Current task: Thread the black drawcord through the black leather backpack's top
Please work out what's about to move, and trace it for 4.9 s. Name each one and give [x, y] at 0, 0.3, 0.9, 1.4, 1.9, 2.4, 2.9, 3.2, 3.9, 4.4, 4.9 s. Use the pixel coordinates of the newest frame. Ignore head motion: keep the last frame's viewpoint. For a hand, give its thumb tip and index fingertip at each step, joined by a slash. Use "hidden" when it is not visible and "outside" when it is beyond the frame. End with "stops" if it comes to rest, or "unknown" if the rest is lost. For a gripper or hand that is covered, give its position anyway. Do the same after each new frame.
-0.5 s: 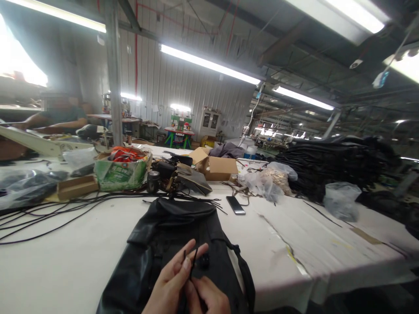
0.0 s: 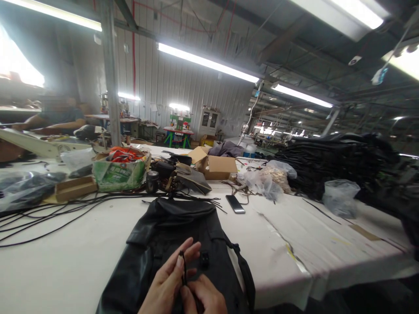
black drawcord: [185, 270] [182, 272] [210, 216] [243, 162] [219, 219] [214, 203] [225, 192] [209, 201] [210, 168] [170, 230] [167, 211]
left hand: [181, 255]/[190, 241] [180, 264]/[191, 255] [221, 163]/[230, 178] [260, 61]/[289, 98] [227, 187]/[227, 195] [222, 151]/[223, 163] [234, 127]/[240, 142] [219, 144]/[217, 158] [235, 122]/[218, 142] [162, 196]/[170, 197] [147, 221]/[162, 208]

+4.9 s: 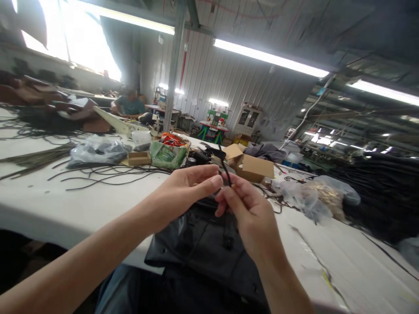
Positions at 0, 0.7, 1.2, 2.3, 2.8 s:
black leather backpack: [206, 244] [204, 236] [202, 233] [206, 236] [208, 239]
black drawcord: [228, 181] [238, 195] [200, 231] [162, 254] [161, 255]
left hand: [225, 179]/[224, 179] [162, 258]/[160, 276] [152, 253]/[145, 254] [155, 256]/[160, 254] [156, 257]/[155, 250]
right hand: [224, 186]/[223, 175] [258, 136]/[258, 128] [191, 215]/[196, 213] [171, 244]/[165, 251] [166, 247]/[164, 252]

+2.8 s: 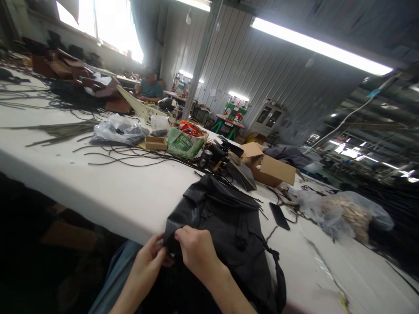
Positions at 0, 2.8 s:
black drawcord: [175, 244] [151, 238]
left hand: [170, 245]/[168, 236] [148, 234]/[162, 228]
right hand: [181, 237]/[178, 242] [184, 238]/[167, 258]

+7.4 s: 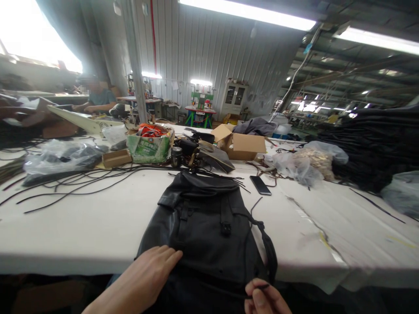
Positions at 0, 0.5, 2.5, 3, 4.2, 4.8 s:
black leather backpack: [206, 237] [206, 232] [200, 229] [201, 230] [213, 238] [213, 238]
black drawcord: hidden [190, 273] hidden [189, 262] [204, 226] [237, 241]
left hand: [164, 265]/[185, 257] [178, 251]/[186, 255] [177, 251]/[183, 259] [177, 254]/[181, 265] [220, 191]/[220, 200] [224, 217]/[228, 209]

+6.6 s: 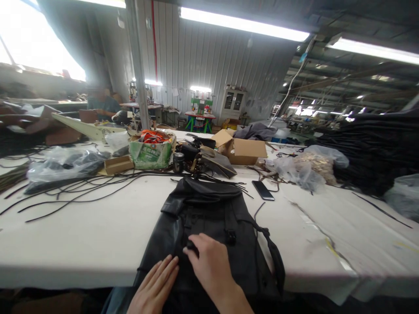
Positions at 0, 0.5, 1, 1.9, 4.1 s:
black leather backpack: [208, 242] [206, 245] [204, 244] [204, 239] [203, 234]
black drawcord: [257, 222] [257, 222] [257, 222] [256, 277] [270, 285]
left hand: [154, 289]/[180, 267] [156, 288]/[179, 266] [205, 288]/[211, 274] [230, 285]/[241, 274] [243, 291]/[255, 291]
right hand: [191, 246]/[191, 236] [249, 244]/[249, 240] [244, 300]/outside [245, 276]/[247, 309] [285, 286]/[279, 294]

